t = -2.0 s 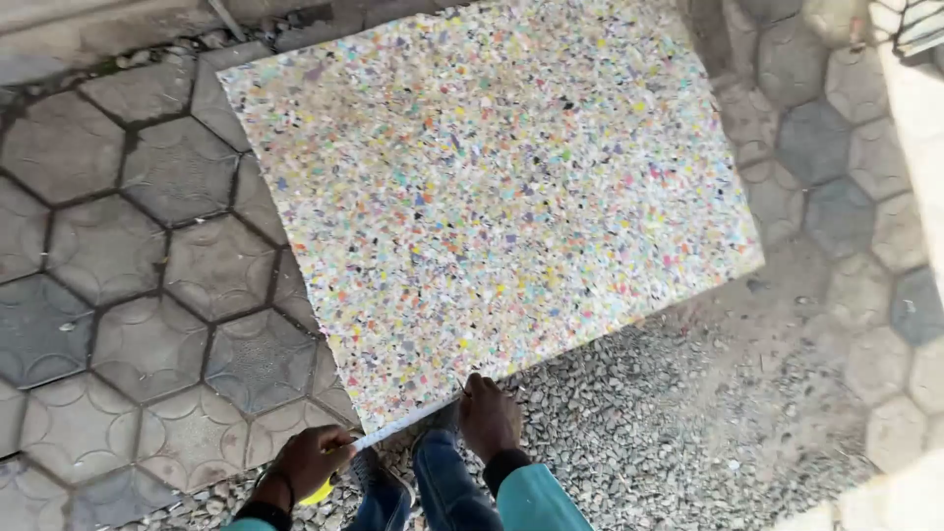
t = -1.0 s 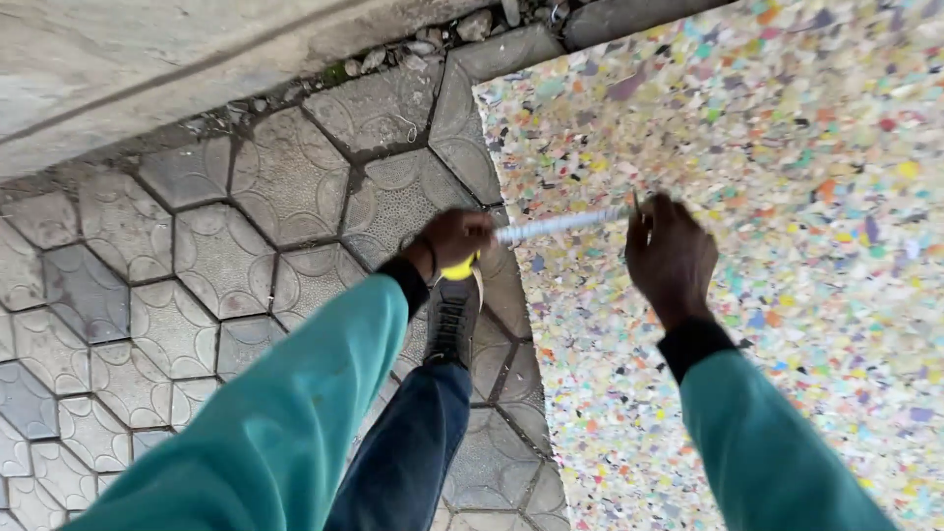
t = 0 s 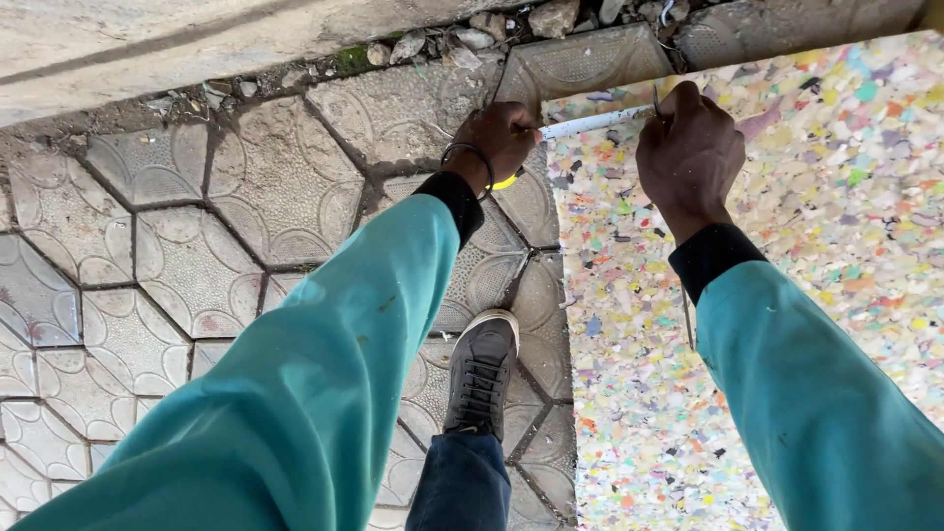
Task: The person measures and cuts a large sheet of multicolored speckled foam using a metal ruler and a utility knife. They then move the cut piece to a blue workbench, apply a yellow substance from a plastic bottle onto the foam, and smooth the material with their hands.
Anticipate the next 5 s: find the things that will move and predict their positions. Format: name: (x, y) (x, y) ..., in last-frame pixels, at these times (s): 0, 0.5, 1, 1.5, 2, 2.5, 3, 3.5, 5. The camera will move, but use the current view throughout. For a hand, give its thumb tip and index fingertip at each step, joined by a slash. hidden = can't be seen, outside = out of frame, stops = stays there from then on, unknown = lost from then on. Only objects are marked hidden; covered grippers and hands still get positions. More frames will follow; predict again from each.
yellow tape measure: (504, 178) (510, 170) (514, 160) (515, 159) (516, 160) (516, 161) (514, 167) (540, 306) (544, 331)
thin metal hacksaw blade: (673, 221) (684, 205) (684, 201) (682, 201) (682, 202) (680, 203) (677, 212) (684, 377) (684, 368)
left hand: (539, 134)/(536, 137) (537, 127)/(539, 128) (537, 123)/(541, 126) (535, 119)/(543, 117) (534, 121)/(541, 121) (534, 122)/(542, 118) (537, 130)/(541, 130) (560, 281)/(564, 281) (562, 309)/(566, 310)
right hand: (664, 116)/(664, 117) (679, 103)/(674, 97) (677, 100)/(677, 99) (674, 100)/(676, 97) (678, 101)/(677, 95) (676, 105)/(673, 103) (671, 109)/(668, 107) (678, 285)/(676, 281) (676, 330)/(677, 331)

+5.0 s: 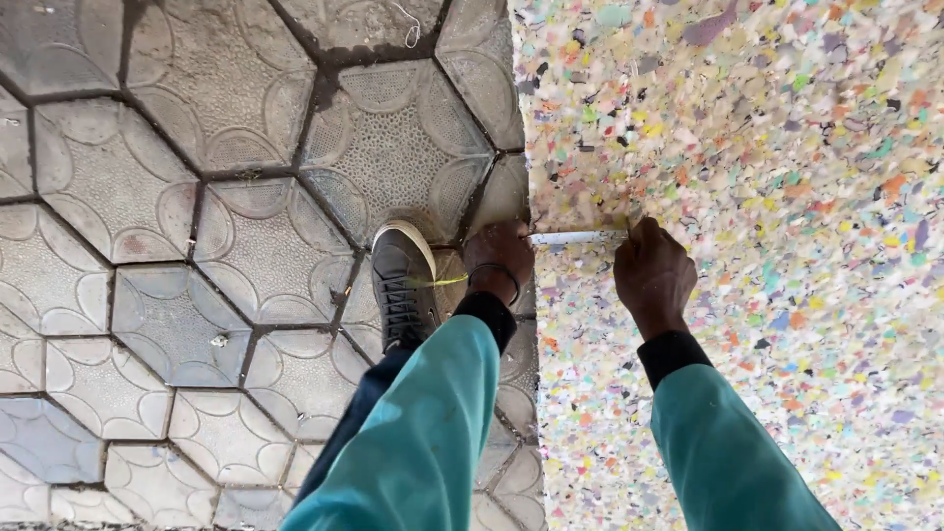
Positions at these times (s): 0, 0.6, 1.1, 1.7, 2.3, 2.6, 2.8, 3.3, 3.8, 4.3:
yellow tape measure: (506, 263) (508, 324) (503, 254) (500, 325) (500, 323) (499, 324) (492, 297) (509, 397) (497, 321) (498, 380)
thin metal hacksaw blade: (640, 288) (634, 332) (637, 273) (623, 346) (624, 346) (622, 349) (622, 316) (625, 411) (621, 334) (618, 403)
left hand: (524, 239)/(527, 242) (529, 304)/(531, 312) (518, 224)/(524, 226) (524, 304)/(522, 295) (522, 305)/(521, 297) (523, 307)/(521, 300) (517, 275)/(514, 269) (534, 375)/(531, 374) (518, 298)/(518, 296) (519, 359)/(517, 354)
right hand: (634, 250)/(634, 253) (624, 308)/(628, 308) (634, 222)/(635, 223) (618, 315)/(621, 318) (617, 315)/(619, 317) (617, 316)/(621, 321) (619, 292)/(624, 297) (616, 388)/(618, 384) (615, 302)/(616, 303) (610, 373)/(613, 375)

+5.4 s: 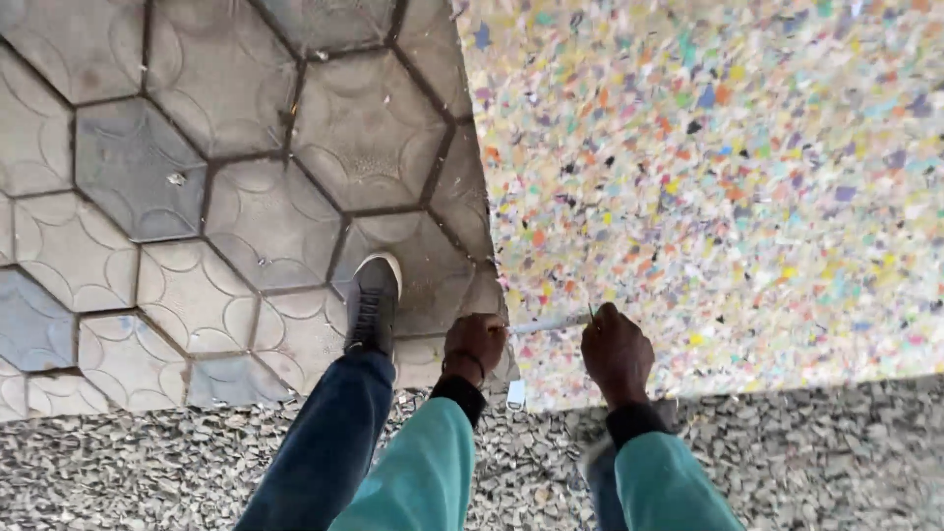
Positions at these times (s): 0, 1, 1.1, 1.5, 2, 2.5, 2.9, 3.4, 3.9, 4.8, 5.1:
yellow tape measure: (481, 348) (479, 311) (490, 353) (478, 264) (491, 324) (508, 385) (493, 318) (514, 423) (506, 379) (508, 412) (521, 477)
thin metal hacksaw blade: (600, 354) (582, 319) (585, 345) (590, 302) (599, 362) (606, 404) (603, 350) (612, 454) (604, 412) (603, 453) (603, 421)
left hand: (501, 328)/(506, 333) (495, 282)/(491, 290) (507, 332)/(505, 330) (491, 242)/(494, 241) (503, 303)/(506, 308) (520, 367)/(523, 369) (505, 298)/(505, 297) (526, 404)/(531, 404) (517, 360)/(522, 361) (516, 393)/(523, 397) (529, 441)/(534, 452)
right hand: (593, 328)/(594, 332) (571, 283)/(575, 283) (575, 314)/(579, 313) (575, 229)/(577, 231) (582, 297)/(587, 302) (592, 368)/(598, 373) (583, 286)/(586, 288) (599, 405)/(604, 412) (588, 364)/(596, 366) (592, 392)/(593, 402) (603, 408)/(602, 411)

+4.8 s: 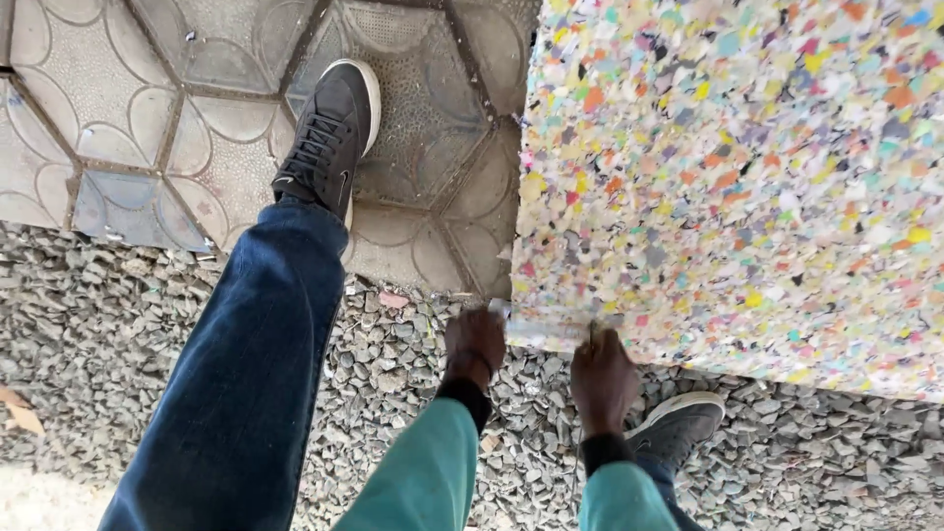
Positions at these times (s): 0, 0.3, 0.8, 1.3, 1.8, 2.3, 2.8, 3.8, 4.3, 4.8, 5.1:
yellow tape measure: (478, 342) (476, 418) outside outside outside hidden hidden hidden hidden hidden hidden
thin metal hacksaw blade: (584, 413) (601, 373) outside outside outside outside outside outside outside outside outside
multicolored speckled foam sheet: (745, 162) (745, 162) (745, 162) (745, 162) (745, 162) outside outside outside outside outside outside
left hand: (494, 323)/(501, 330) (496, 378)/(499, 393) outside outside outside outside outside outside outside outside outside
right hand: (591, 340)/(588, 351) (606, 357)/(603, 361) outside outside outside outside outside outside outside outside outside

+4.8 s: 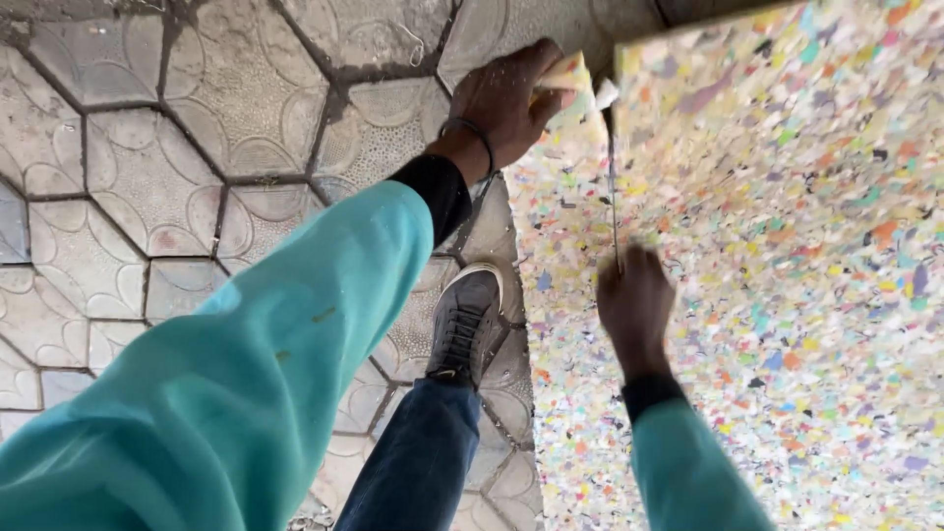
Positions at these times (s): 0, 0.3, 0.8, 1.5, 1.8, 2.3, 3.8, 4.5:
yellow tape measure: hidden hidden hidden (493, 262) (491, 258) (485, 261) (500, 341) (488, 349)
thin metal hacksaw blade: (612, 184) (611, 182) (620, 271) (614, 278) (620, 249) (621, 272) (615, 339) (615, 384)
multicolored speckled foam sheet: (752, 265) (751, 272) (760, 291) (756, 300) (755, 302) (750, 320) (758, 352) (756, 359)
left hand: (569, 95)/(554, 72) (549, 91)/(535, 65) (561, 170)/(491, 133) (526, 211)/(514, 207) (530, 209)/(514, 199) (525, 216)/(510, 212) (566, 322)/(529, 299) (532, 322)/(521, 291)
right hand: (617, 259)/(621, 267) (619, 253)/(625, 257) (626, 340)/(630, 342) (618, 313)/(625, 318) (618, 265)/(630, 270) (622, 298)/(630, 301) (617, 363)/(620, 374) (619, 434)/(627, 425)

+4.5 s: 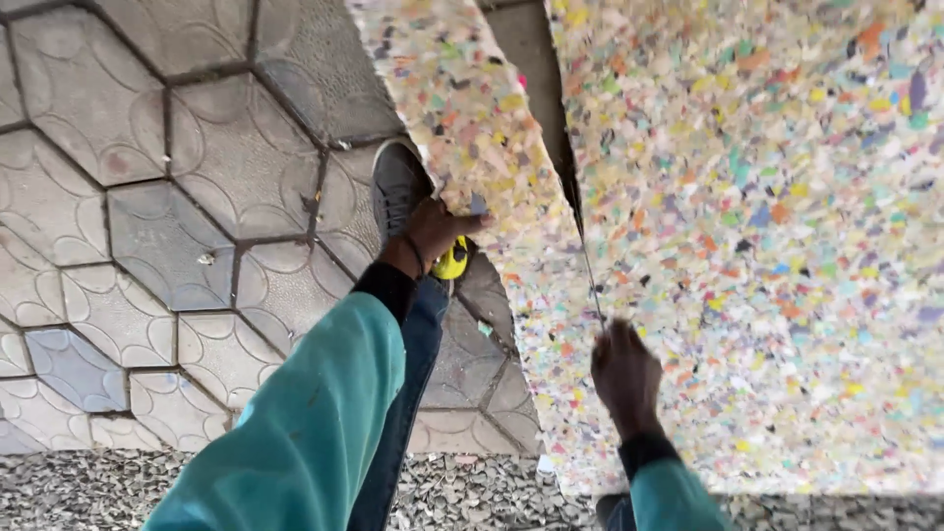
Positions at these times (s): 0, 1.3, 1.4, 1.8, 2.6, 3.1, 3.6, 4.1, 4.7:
yellow tape measure: (450, 258) (486, 314) (486, 332) (490, 354) (487, 359) (470, 369) (480, 371) (501, 409) (479, 424)
thin metal hacksaw blade: (593, 288) (605, 369) (604, 371) (596, 321) (608, 401) (611, 422) (618, 431) (617, 424) (613, 464)
multicolored speckled foam sheet: (730, 221) (763, 296) (763, 292) (737, 293) (727, 300) (719, 316) (725, 319) (738, 324) (731, 354)
left hand: (490, 220)/(481, 196) (528, 276)/(477, 241) (525, 295)/(501, 281) (522, 322)/(507, 309) (522, 325)/(491, 330) (510, 335)/(467, 335) (517, 335)/(508, 336) (545, 391)/(522, 380) (527, 414)/(505, 391)
right hand: (602, 338)/(609, 328) (624, 440)/(628, 437) (625, 444)/(627, 433) (596, 344)/(605, 351) (616, 456)/(620, 464) (622, 475)/(625, 482) (630, 485)/(633, 494) (633, 495)/(640, 492) (627, 511)/(629, 508)

